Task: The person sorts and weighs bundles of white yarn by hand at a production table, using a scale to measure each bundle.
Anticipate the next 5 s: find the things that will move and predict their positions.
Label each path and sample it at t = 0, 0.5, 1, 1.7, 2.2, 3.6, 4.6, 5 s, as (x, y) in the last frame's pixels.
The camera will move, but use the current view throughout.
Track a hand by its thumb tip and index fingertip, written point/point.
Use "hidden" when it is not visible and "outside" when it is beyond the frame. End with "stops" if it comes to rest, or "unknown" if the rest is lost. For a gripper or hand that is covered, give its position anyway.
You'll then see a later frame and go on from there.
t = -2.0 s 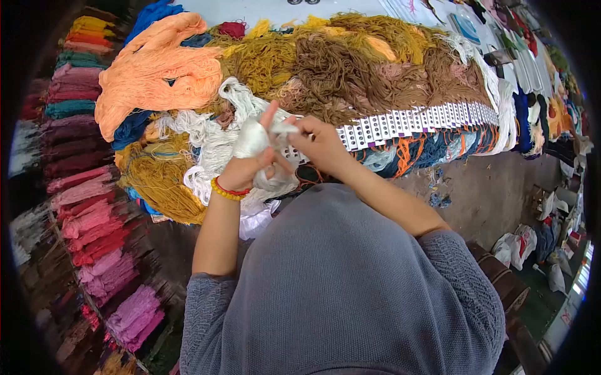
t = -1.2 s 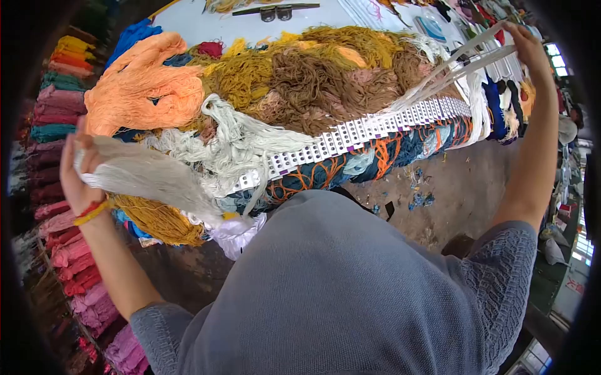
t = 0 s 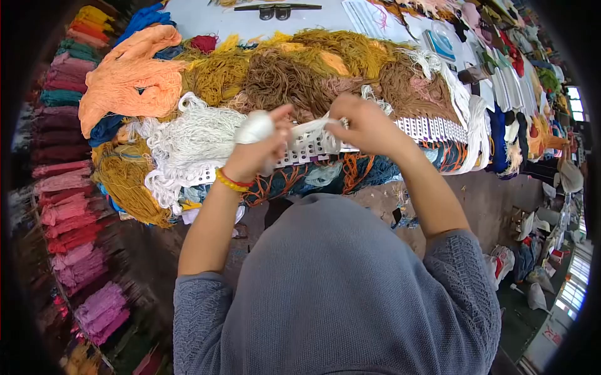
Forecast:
large white yarn bundle: (225, 136) (219, 143) (228, 146) (231, 146) (226, 142) (232, 143) (237, 140) (239, 143)
thin bunch of white yarn: (333, 122) (395, 90) (354, 117) (351, 117) (346, 124) (335, 136) (298, 132) (299, 136)
left hand: (287, 132)/(287, 109) (261, 143)/(268, 143) (289, 145)/(288, 152) (290, 144)/(294, 142) (270, 146)/(269, 152) (277, 152)/(282, 148) (281, 139)/(280, 141) (282, 147)/(277, 136)
right hand: (334, 124)/(337, 120) (365, 95)/(362, 101) (295, 142)/(296, 138) (293, 143)/(298, 140) (301, 148)/(306, 139) (294, 138)/(293, 136) (299, 137)/(297, 131) (300, 139)/(304, 135)

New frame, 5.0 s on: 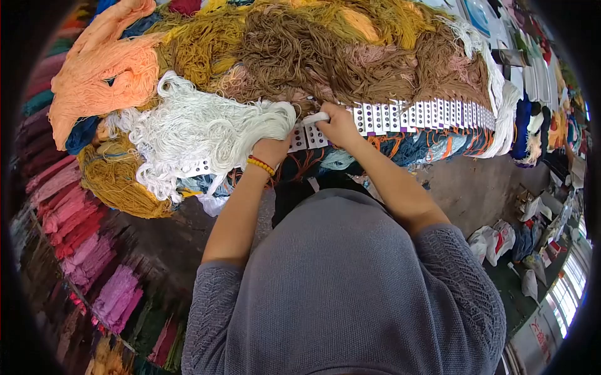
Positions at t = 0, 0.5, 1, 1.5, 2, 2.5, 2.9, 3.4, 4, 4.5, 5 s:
large white yarn bundle: (239, 127) (194, 139) (62, 192) (134, 372) (294, 347) (480, 273) (523, 262) hidden hidden (555, 94) (554, 89)
thin bunch of white yarn: (316, 118) (293, 124) (279, 130) (255, 159) hidden hidden hidden hidden hidden hidden hidden
left hand: (294, 129)/(287, 114) (176, 125)/(180, 134) unknown
right hand: (317, 120)/(322, 116) (313, 132)/(316, 119) (316, 135)/(318, 128) (311, 186)/(314, 177) (318, 332)/(321, 314) (487, 272)/(470, 281) (522, 262)/(524, 251) unknown

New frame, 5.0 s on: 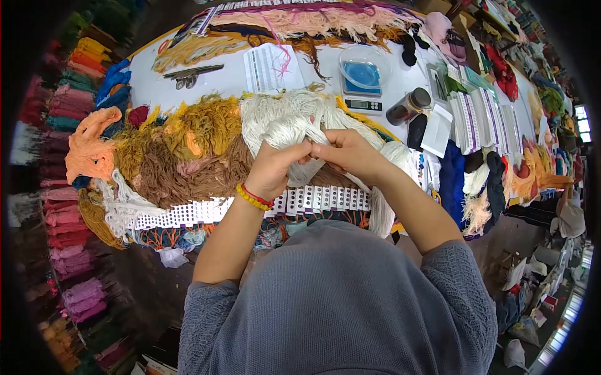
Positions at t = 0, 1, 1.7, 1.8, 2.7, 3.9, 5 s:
large white yarn bundle: (289, 131) (156, 182) (255, 128) (258, 123) (266, 135) (268, 139) (272, 140)
thin bunch of white yarn: hidden (440, 144) (384, 28) (380, 24) (359, 71) stops
left hand: (307, 143)/(308, 136) (68, 175)/(72, 177) (297, 128)/(301, 134) (299, 125)/(304, 132) (294, 143)/(301, 147) (310, 135)/(316, 135) (313, 143)/(313, 139)
right hand: (315, 145)/(318, 154) (489, 127)/(492, 138) unknown

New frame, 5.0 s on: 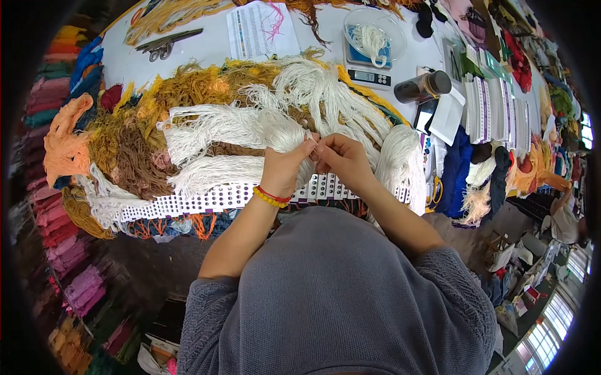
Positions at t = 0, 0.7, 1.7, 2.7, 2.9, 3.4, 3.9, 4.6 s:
large white yarn bundle: (258, 136) (193, 129) (245, 155) (257, 167) (258, 165) (259, 161) (258, 160) (222, 165)
thin bunch of white yarn: (371, 42) (371, 42) (325, 147) hidden hidden hidden hidden hidden
left hand: (312, 142)/(312, 134) (145, 173)/(162, 153) (274, 155)/(294, 133) (301, 192)/(305, 156) (300, 190)/(303, 159) (298, 179)/(299, 156) (298, 174)/(298, 164) (189, 151)/(201, 159)
right hand: (321, 147)/(316, 149) (381, 73)/(387, 69) (327, 150)/(330, 143) (309, 189)/(316, 186) (308, 189)/(316, 185) (308, 184)/(308, 185) (306, 177)/(305, 181) (373, 134)/(368, 145)

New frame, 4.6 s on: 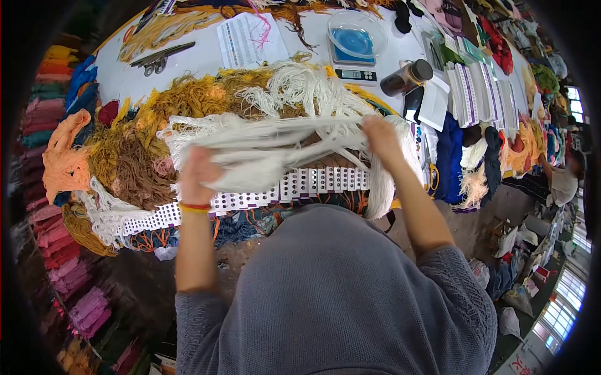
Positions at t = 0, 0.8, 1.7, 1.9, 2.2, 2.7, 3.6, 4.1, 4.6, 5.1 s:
large white yarn bundle: (225, 157) (148, 174) (237, 127) (242, 119) (235, 134) (237, 133) (249, 134) (247, 137) (246, 137) (187, 159)
thin bunch of white yarn: (324, 131) (410, 120) (405, 10) (395, 4) (365, 26) (352, 38) stops
left hand: (194, 146)/(206, 153) (67, 182)/(74, 189) (294, 126)/(296, 133) (287, 129)/(293, 139) (263, 136)/(271, 142) (278, 132)/(286, 138) (296, 124)/(304, 126) (296, 128)/(300, 125) (291, 132)/(295, 122) (119, 197)/(122, 191)
right hand: (365, 119)/(362, 131) (495, 115)/(497, 119) unknown

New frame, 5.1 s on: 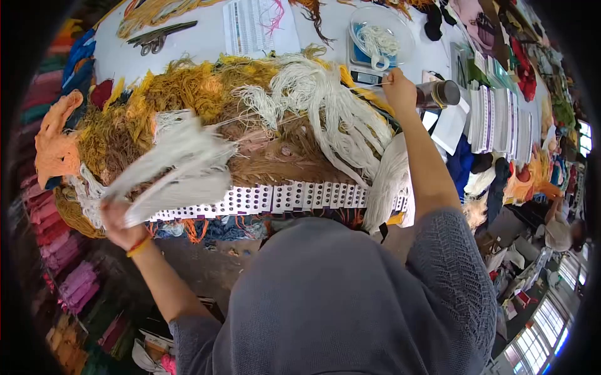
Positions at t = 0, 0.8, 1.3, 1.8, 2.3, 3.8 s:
large white yarn bundle: (174, 167) (215, 178) (206, 202) (208, 207) (211, 202) (165, 175)
thin bunch of white yarn: (377, 45) (349, 107) (274, 211) hidden hidden hidden
left hand: (103, 209)/(105, 204) (246, 170)/(269, 144) (246, 206)/(270, 173) (246, 209)/(283, 192) (265, 221)/(274, 191) (100, 181)/(103, 189)
right hand: (385, 77)/(390, 74) (323, 177)/(326, 170) (278, 226)/(276, 215) (269, 224)/(276, 217) (273, 218)/(281, 214) (406, 130)/(405, 132)

